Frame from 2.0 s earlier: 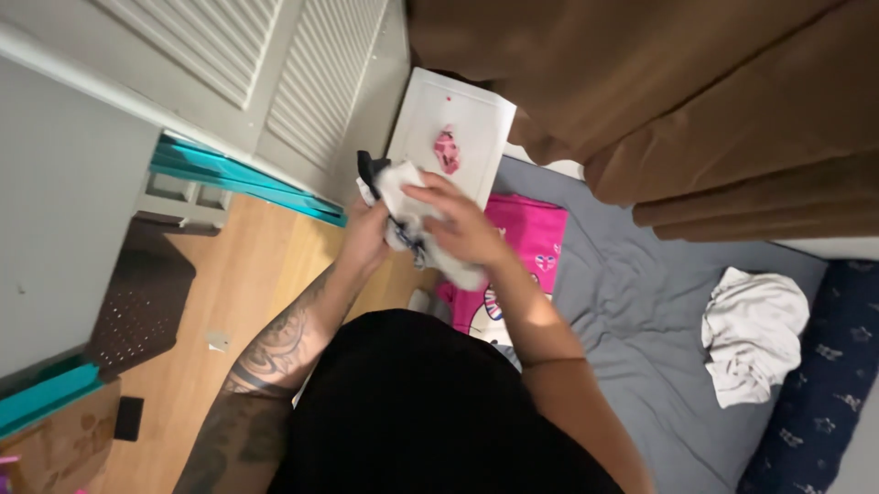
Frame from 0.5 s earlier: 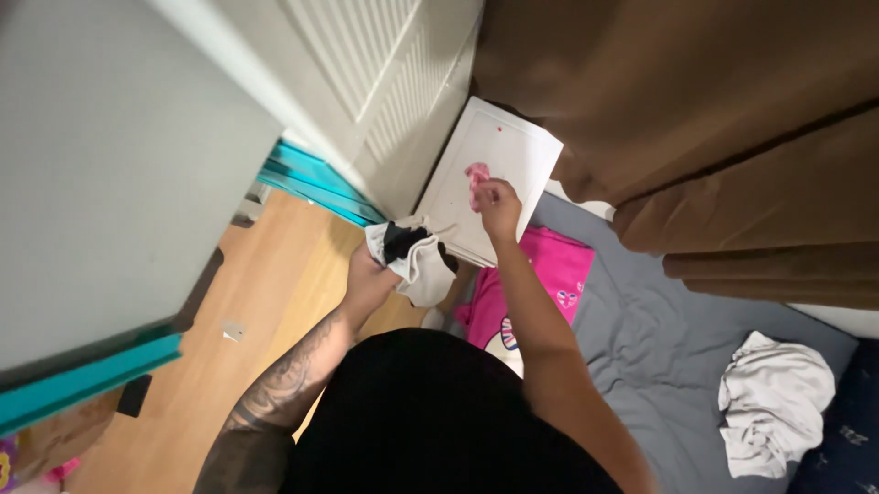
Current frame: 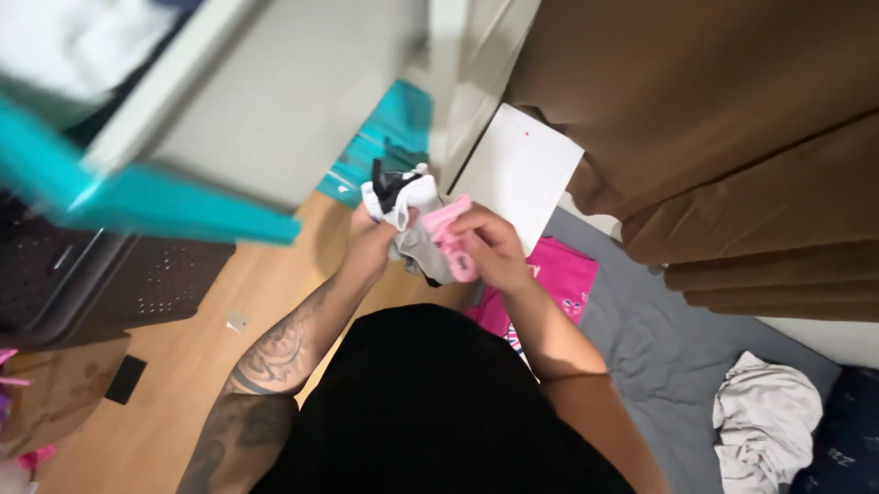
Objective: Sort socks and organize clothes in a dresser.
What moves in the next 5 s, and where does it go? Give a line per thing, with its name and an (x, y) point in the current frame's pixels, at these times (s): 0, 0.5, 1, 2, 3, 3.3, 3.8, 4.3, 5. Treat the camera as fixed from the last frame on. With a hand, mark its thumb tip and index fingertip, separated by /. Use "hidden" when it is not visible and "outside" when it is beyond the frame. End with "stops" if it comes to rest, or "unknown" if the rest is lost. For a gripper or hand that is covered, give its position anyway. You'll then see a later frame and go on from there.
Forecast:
bundle of white and black socks: (409, 220) (330, 248) (298, 298) (321, 269) (341, 268) (348, 241) (324, 206) (334, 227) (329, 221)
small pink sock: (452, 236) (351, 255) (259, 234) hidden hidden hidden hidden hidden hidden
left hand: (413, 216)/(407, 191) (332, 242)/(324, 209) (303, 279)/(277, 237) (283, 265)/(289, 246) (314, 271)/(322, 244) (339, 244)/(330, 212) (332, 218)/(317, 206) (326, 241)/(334, 223) (278, 225)/(306, 210)
right hand: (465, 247)/(461, 228) (364, 252)/(370, 249) (283, 319)/(268, 258) (327, 250)/(296, 227) (329, 263)/(323, 230) (343, 246)/(327, 209) (337, 230)/(346, 223) (352, 199)/(349, 201) (355, 242)/(351, 245)

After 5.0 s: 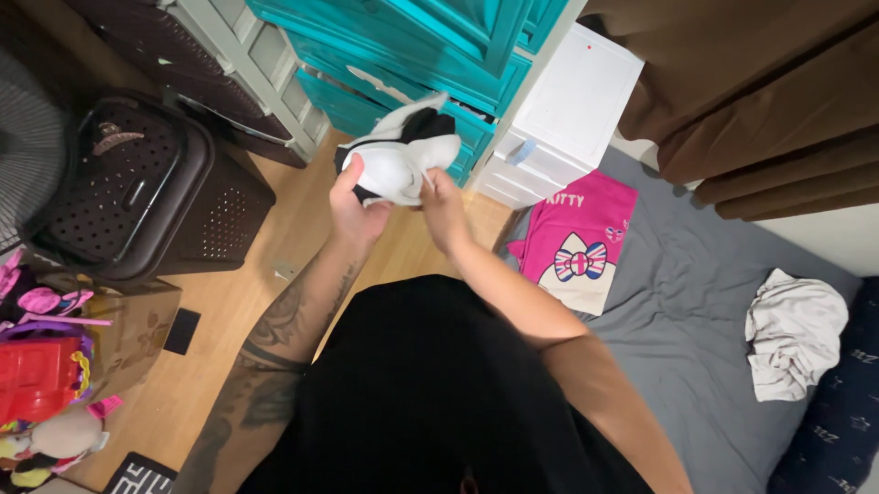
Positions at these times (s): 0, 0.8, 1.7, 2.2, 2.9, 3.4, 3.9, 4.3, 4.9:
bundle of white and black socks: (398, 155) (373, 190) (420, 174) (391, 155) (421, 151) (457, 113) (534, 104) (587, 111) (621, 125)
left hand: (355, 156)/(378, 143) (323, 195)/(375, 164) (393, 136)/(395, 134) (324, 108)/(350, 111) (381, 134)/(390, 131) (413, 145)/(417, 135) (500, 151)/(495, 140) (551, 174)/(551, 169) (574, 118)/(574, 107)
right hand: (420, 179)/(415, 182) (406, 152)/(400, 151) (433, 144)/(423, 143) (434, 133)/(422, 123) (475, 113)/(453, 108) (497, 100)/(477, 79) (584, 113)/(573, 91) (635, 127)/(624, 109) (630, 183)/(655, 155)

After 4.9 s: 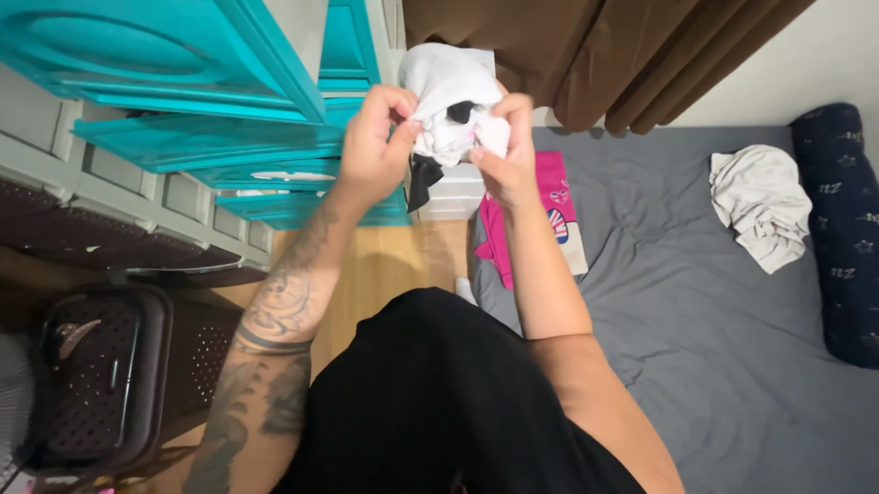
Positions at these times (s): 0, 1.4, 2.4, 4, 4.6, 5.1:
bundle of white and black socks: (450, 107) (422, 165) (415, 56) outside (348, 16) hidden
small teal drawer: (165, 55) (165, 55) (161, 108) outside stops
left hand: (416, 122)/(408, 114) (431, 212)/(412, 146) (214, 98)/(131, 87) outside (331, 67)/(296, 27) unknown
right hand: (483, 146)/(492, 114) (447, 206)/(456, 178) (403, 104)/(470, 12) outside outside unknown

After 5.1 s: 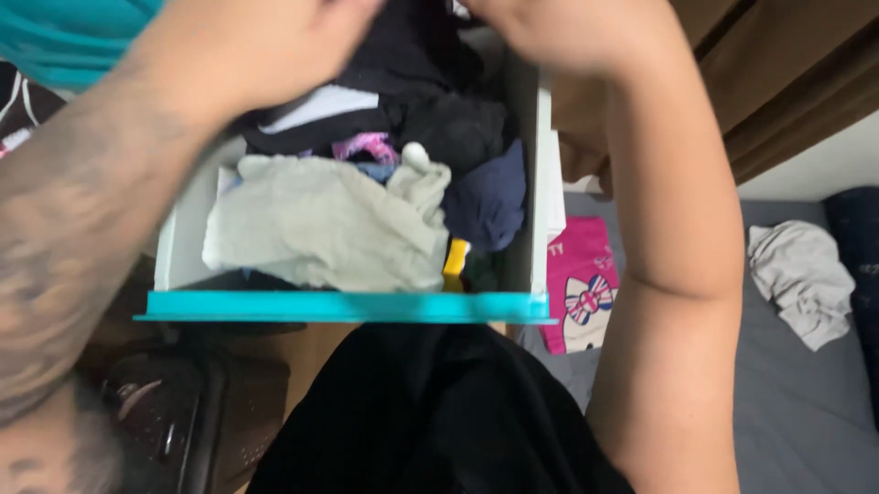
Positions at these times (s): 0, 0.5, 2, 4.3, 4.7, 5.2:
small teal drawer: (350, 199) (355, 174) (422, 183) (473, 38) (353, 137) (353, 137)
wide teal drawer: (386, 226) (386, 226) (386, 226) (386, 226) (358, 222) (344, 242)

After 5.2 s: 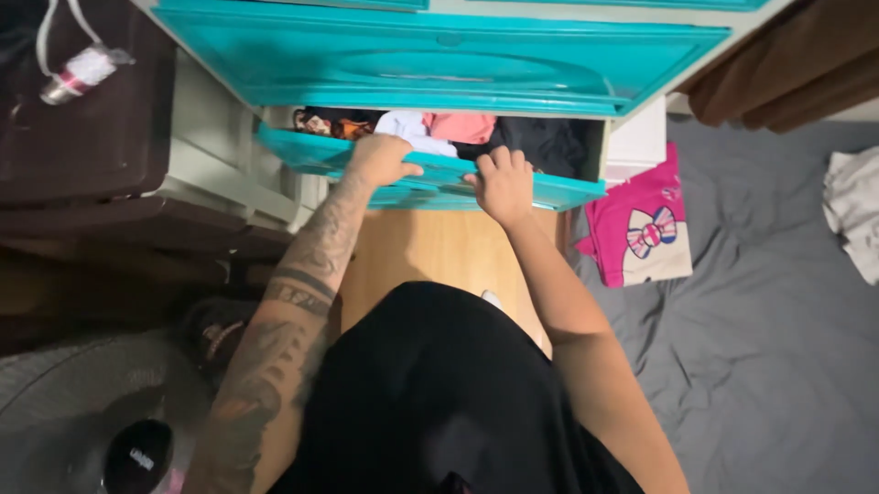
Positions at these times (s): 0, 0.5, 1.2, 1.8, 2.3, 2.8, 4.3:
wide teal drawer: (433, 165) (422, 164) (426, 154) (449, 119) stops
wide teal drawer with white patch: (426, 195) (426, 195) (426, 195) (429, 179) (433, 182) (435, 189) (445, 182)
left hand: (421, 168)/(410, 150) (427, 172)/(397, 150) (359, 137)/(270, 121) (382, 187)/(378, 155) (406, 188)/(402, 164) (439, 204)/(445, 173) (335, 165)/(333, 159)
right hand: (467, 174)/(482, 162) (464, 169)/(479, 151) (502, 144)/(594, 151) (498, 203)/(521, 182) (479, 190)/(492, 179) (448, 210)/(468, 165) (527, 182)/(597, 187)

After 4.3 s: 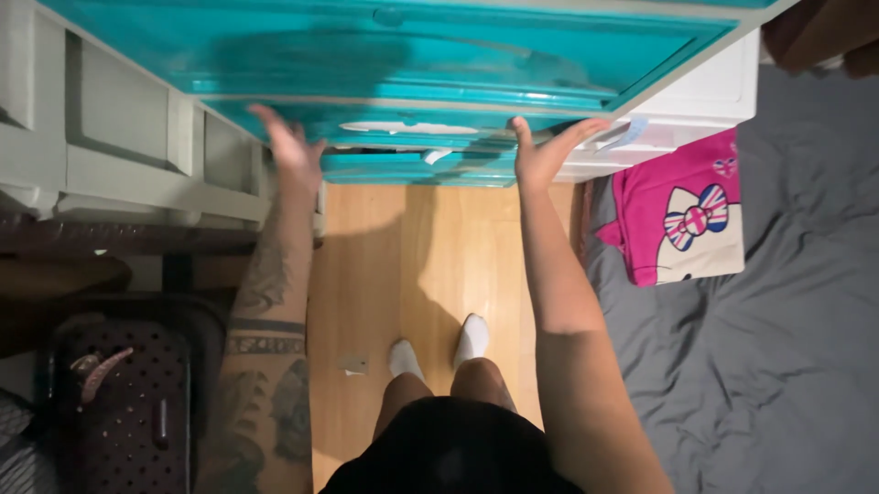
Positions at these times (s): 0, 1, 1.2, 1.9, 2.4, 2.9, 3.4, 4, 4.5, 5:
wide teal drawer with white patch: (409, 128) (398, 104) stops
wide teal drawer with loose handle: (419, 166) (401, 177) (392, 178) (392, 180) (396, 182) (396, 183) (399, 149) (396, 175) (391, 171) (398, 169)
left hand: (264, 117)/(268, 109) (407, 187)/(398, 169) (421, 191)/(415, 169) (430, 203)/(410, 187) (365, 180)/(312, 175) (287, 178)/(294, 170) (297, 126)/(284, 141) (304, 161)/(260, 153) (299, 162)/(249, 160) (332, 189)/(283, 165)
right hand: (513, 118)/(602, 117) (459, 177)/(470, 161) (453, 190)/(464, 181) (455, 194)/(460, 182) (454, 197)/(466, 188) (477, 199)/(558, 198) (488, 146)/(567, 137) (505, 209)/(549, 206) (503, 169)/(561, 158) (503, 166)/(558, 159)

